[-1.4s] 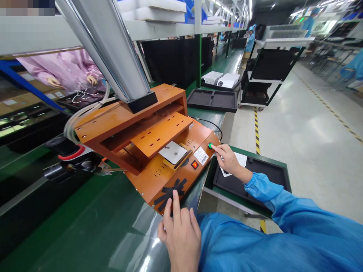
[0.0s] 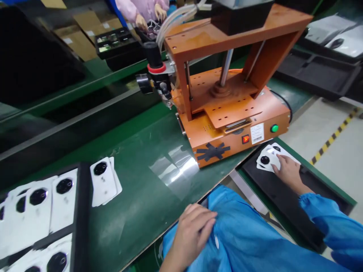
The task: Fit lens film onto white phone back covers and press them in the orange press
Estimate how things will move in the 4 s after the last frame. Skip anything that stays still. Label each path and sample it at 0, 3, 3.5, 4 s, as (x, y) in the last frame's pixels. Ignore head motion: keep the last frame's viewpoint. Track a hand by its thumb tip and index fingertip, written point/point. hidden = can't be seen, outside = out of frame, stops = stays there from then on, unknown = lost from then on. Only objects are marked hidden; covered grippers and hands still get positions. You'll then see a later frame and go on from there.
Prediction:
white phone back cover: (104, 181) (86, 177) (48, 199) (147, 204)
left hand: (212, 222)/(219, 216) (99, 167)/(82, 174) (73, 190)/(66, 182) (163, 217)/(155, 202)

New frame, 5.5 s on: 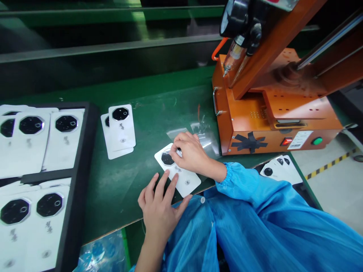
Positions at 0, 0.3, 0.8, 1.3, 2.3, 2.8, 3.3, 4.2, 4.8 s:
white phone back cover: (289, 122) (289, 122) (289, 122) (289, 122) (289, 122) (289, 122) (289, 122) (241, 191) (245, 194)
white phone back cover: (178, 170) (178, 170) (178, 170) (178, 170) (179, 170) (181, 164) outside (328, 109) (332, 106)
left hand: (186, 193)/(177, 176) (186, 193)/(177, 176) (186, 193)/(177, 176) (186, 193)/(177, 176) (187, 193)/(177, 176) (174, 189)/(177, 179) (296, 138)/(283, 113) (233, 190)/(229, 201) (235, 191)/(233, 199)
right hand: (172, 151)/(174, 155) (172, 151)/(174, 155) (169, 156)/(171, 160) (172, 151)/(174, 157) (169, 153)/(175, 152) (189, 195)/(186, 188) (349, 191)/(353, 180) (295, 119)/(279, 115) (298, 115)/(281, 112)

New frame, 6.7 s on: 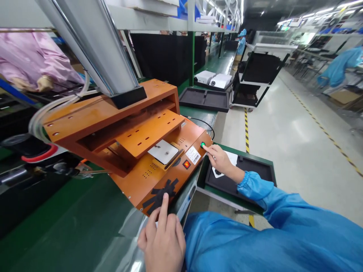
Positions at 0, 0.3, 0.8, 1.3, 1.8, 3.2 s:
white phone back cover: (211, 209) (214, 203) (214, 198) (211, 200) (214, 204) (205, 186)
left hand: (176, 221)/(178, 224) (203, 229)/(206, 214) (218, 219)/(216, 209) (217, 219)/(215, 202) (216, 216)/(217, 207) (90, 271)/(80, 262)
right hand: (210, 155)/(204, 148) (225, 191)/(219, 213) (215, 205)/(211, 202) (214, 220)/(208, 197) (215, 200)/(213, 199) outside

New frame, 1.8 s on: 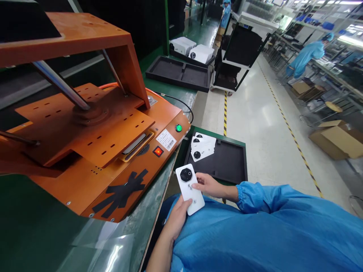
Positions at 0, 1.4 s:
white phone back cover: (190, 189) (178, 174)
left hand: (192, 198)/(194, 189) outside
right hand: (191, 183)/(190, 182) outside

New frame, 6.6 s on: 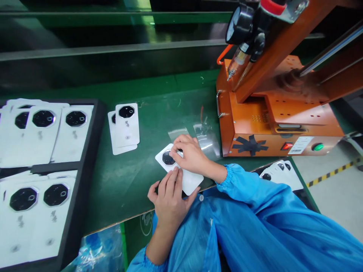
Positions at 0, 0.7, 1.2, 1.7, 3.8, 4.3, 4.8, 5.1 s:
white phone back cover: (289, 126) (289, 126) (289, 126) (289, 126) hidden hidden (296, 214) (284, 190)
white phone back cover: (179, 169) (179, 169) (178, 171) (269, 167) (302, 119) (300, 127) stops
left hand: (195, 186)/(183, 169) (195, 186)/(183, 169) (193, 188)/(184, 173) (229, 146)/(241, 132) (253, 181)/(252, 183) (249, 175)/(248, 176) (276, 226)/(283, 223) (267, 229)/(272, 222)
right hand: (172, 153)/(173, 157) (173, 152)/(175, 156) (181, 166)/(176, 157) (285, 190)/(272, 182) (307, 132)/(295, 118) (310, 165)/(310, 150) (279, 203)/(261, 203) (278, 193)/(277, 191)

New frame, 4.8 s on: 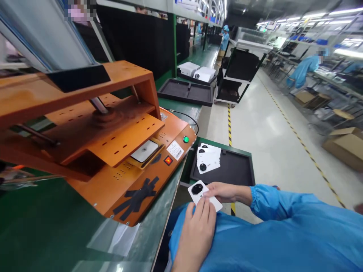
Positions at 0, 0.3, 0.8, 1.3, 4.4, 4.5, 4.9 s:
white phone back cover: (205, 197) (209, 166) (204, 166) (168, 200) stops
left hand: (212, 214)/(214, 203) (213, 221)/(212, 209) outside/(152, 266) outside outside outside outside
right hand: (204, 190)/(204, 198) (212, 169)/(211, 167) (202, 169)/(198, 166) outside unknown

